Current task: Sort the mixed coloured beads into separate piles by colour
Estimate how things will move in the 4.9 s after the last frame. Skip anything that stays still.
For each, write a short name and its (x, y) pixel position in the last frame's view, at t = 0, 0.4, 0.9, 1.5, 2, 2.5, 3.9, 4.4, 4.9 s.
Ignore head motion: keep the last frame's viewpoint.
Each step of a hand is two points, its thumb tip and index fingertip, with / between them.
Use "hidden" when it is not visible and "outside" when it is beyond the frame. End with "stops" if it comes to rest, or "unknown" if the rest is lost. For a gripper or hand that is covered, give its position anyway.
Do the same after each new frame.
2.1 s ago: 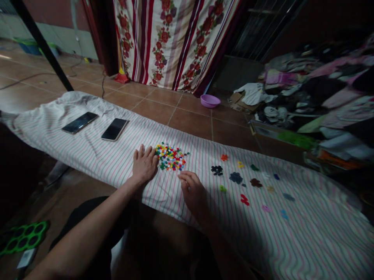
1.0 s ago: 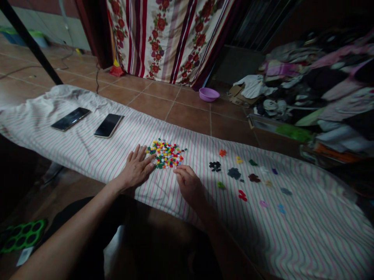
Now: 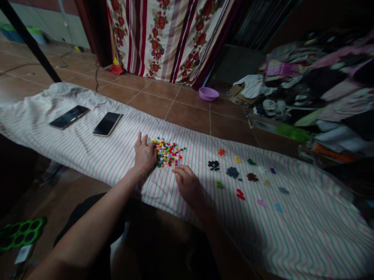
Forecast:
small dark bead: hidden hidden hidden (173, 162) (178, 164) (191, 165) (243, 178) (245, 180) hidden
left hand: (155, 150)/(156, 147) (155, 150)/(156, 148) (164, 159)/(166, 157) (172, 168)/(174, 167) (178, 169)/(181, 166) (192, 170)/(193, 168) (211, 178)/(216, 177) (213, 178)/(216, 176) (210, 176)/(216, 174)
right hand: (178, 174)/(170, 172) (179, 174)/(170, 172) (177, 174)/(170, 166) (175, 170)/(172, 163) (178, 169)/(176, 164) (192, 169)/(189, 166) (244, 183)/(239, 175) (246, 182)/(240, 176) (251, 182)/(248, 177)

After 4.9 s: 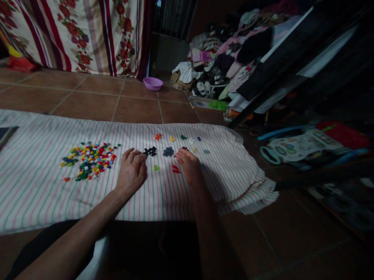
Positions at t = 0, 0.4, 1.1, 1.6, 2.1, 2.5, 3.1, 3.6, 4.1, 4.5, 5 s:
left hand: (143, 163)/(149, 159) (138, 162)/(143, 158) (133, 166)/(139, 163) (106, 166)/(114, 160) (47, 166)/(57, 160) (57, 164)/(68, 157) (62, 160)/(71, 156) (63, 160)/(70, 158) (62, 159)/(69, 157) (64, 158)/(70, 156) (77, 161)/(83, 161)
right hand: (179, 154)/(178, 151) (179, 154)/(179, 150) (175, 152)/(176, 149) (149, 148)/(147, 145) (86, 170)/(80, 161) (79, 174)/(74, 168) (79, 175)/(76, 170) (79, 173)/(76, 169) (82, 170)/(77, 166) (83, 165)/(76, 160) (83, 164)/(80, 160)

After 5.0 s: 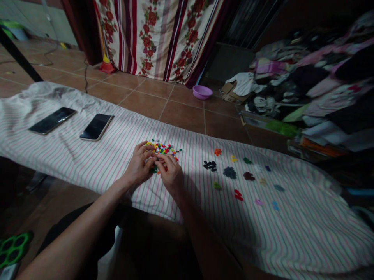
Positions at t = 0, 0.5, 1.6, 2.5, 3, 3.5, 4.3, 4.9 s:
small dark bead: (157, 158) (165, 159) (238, 181) hidden hidden hidden hidden hidden
left hand: (154, 157)/(156, 158) (155, 157)/(157, 158) (155, 153)/(157, 155) (140, 148)/(142, 149) (140, 154)/(144, 154) stops
right hand: (158, 161)/(155, 156) (167, 161)/(164, 159) (240, 185)/(237, 182) (239, 177)/(234, 173) (200, 166)/(192, 163) (161, 165)/(155, 158) (154, 161)/(152, 159) (151, 158)/(150, 159)

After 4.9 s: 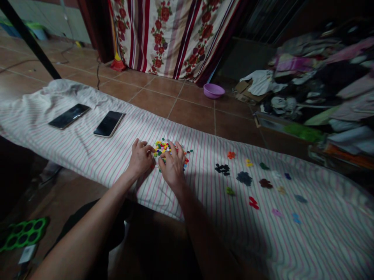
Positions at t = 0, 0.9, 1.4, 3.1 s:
small grey-blue bead: hidden (166, 156) (198, 161) (312, 209)
right hand: (161, 158)/(160, 159) (168, 159)/(164, 158) (200, 163)/(195, 160) (318, 217)/(308, 208)

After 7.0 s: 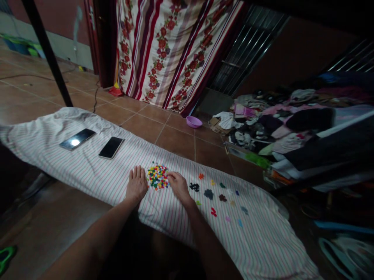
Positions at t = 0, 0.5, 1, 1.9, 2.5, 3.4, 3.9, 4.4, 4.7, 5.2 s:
small grey-blue bead: hidden hidden (161, 165) (183, 208) (193, 209) (249, 217) (247, 212) hidden hidden hidden
left hand: (144, 178)/(143, 169) (144, 178)/(143, 168) (145, 178)/(144, 169) (141, 182)/(139, 173) (141, 184)/(140, 179) stops
right hand: (169, 176)/(165, 175) (158, 162)/(156, 162) (160, 166)/(159, 165) (183, 210)/(184, 205) (195, 210)/(195, 206) (249, 218)/(248, 215) (249, 218)/(245, 212) (251, 217)/(247, 211) (243, 209)/(238, 204) (232, 205)/(226, 202)

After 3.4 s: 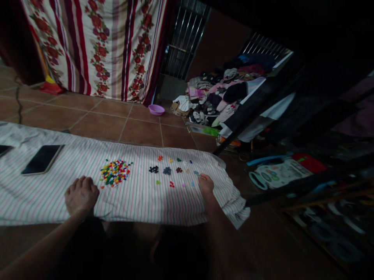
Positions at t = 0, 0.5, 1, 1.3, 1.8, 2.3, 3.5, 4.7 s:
right hand: (199, 177)/(199, 175) (200, 177)/(198, 174) (201, 176)/(200, 172) (195, 172)/(192, 170) (187, 172)/(184, 171) (188, 173)/(183, 172) (203, 184)/(196, 179) (205, 179)/(199, 172)

